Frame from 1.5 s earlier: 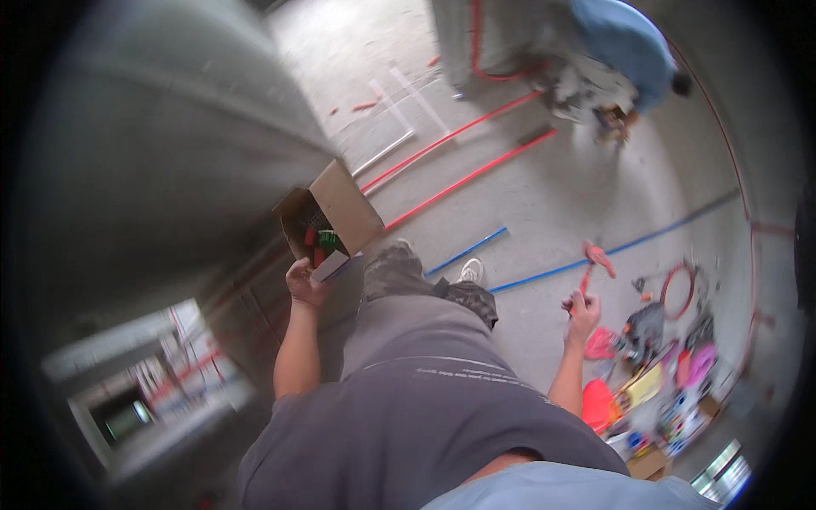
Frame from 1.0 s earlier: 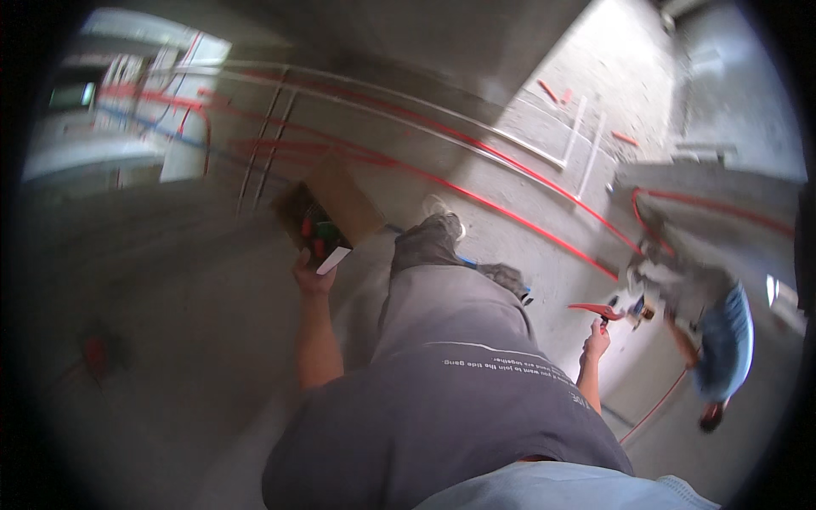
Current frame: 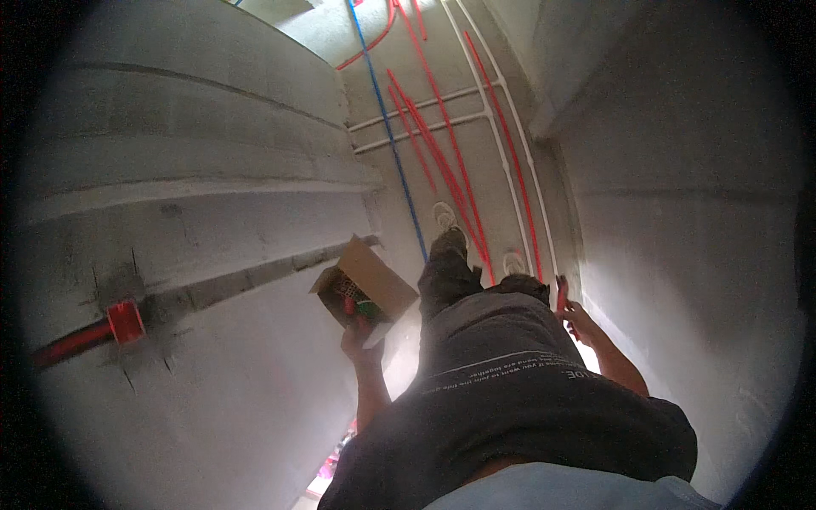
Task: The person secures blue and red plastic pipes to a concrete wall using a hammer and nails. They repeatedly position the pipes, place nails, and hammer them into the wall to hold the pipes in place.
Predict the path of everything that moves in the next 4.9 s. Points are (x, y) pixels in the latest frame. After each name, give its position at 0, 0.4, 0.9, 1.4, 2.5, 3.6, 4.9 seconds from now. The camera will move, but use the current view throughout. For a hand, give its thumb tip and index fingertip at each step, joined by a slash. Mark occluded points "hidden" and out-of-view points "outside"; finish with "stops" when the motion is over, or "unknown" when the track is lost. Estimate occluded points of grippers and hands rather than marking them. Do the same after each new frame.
small open cardboard box of supplies: (363, 291) (334, 149) (307, 14) outside outside outside outside
red pipe cutter: (562, 297) (571, 234) (515, 89) outside outside outside outside
left hand: (349, 327)/(356, 306) (316, 191)/(325, 179) (292, 51)/(299, 50) outside outside outside outside
right hand: (558, 318)/(564, 306) (566, 253)/(569, 256) (509, 95)/(518, 99) outside outside outside outside

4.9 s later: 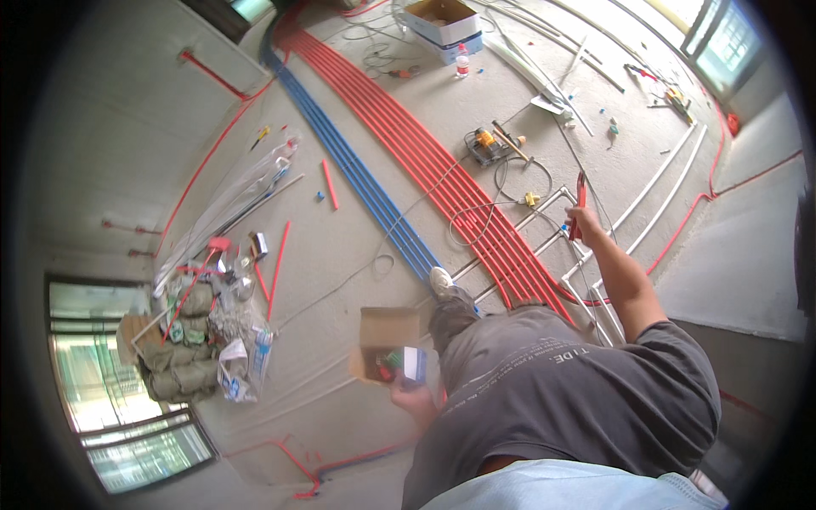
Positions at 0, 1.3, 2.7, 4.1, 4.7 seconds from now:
small open cardboard box of supplies: (389, 347) (423, 80) (469, 100) stops
red pipe cutter: (579, 203) (441, 122) hidden hidden hidden
left hand: (403, 373)/(396, 364) (400, 92)/(406, 92) (375, 96)/(377, 96) (378, 79)/(381, 80) (376, 87)/(378, 89)
right hand: (570, 215)/(573, 216) (436, 125)/(433, 128) (353, 168)/(351, 174) (385, 188)/(384, 190) (312, 204)/(325, 218)

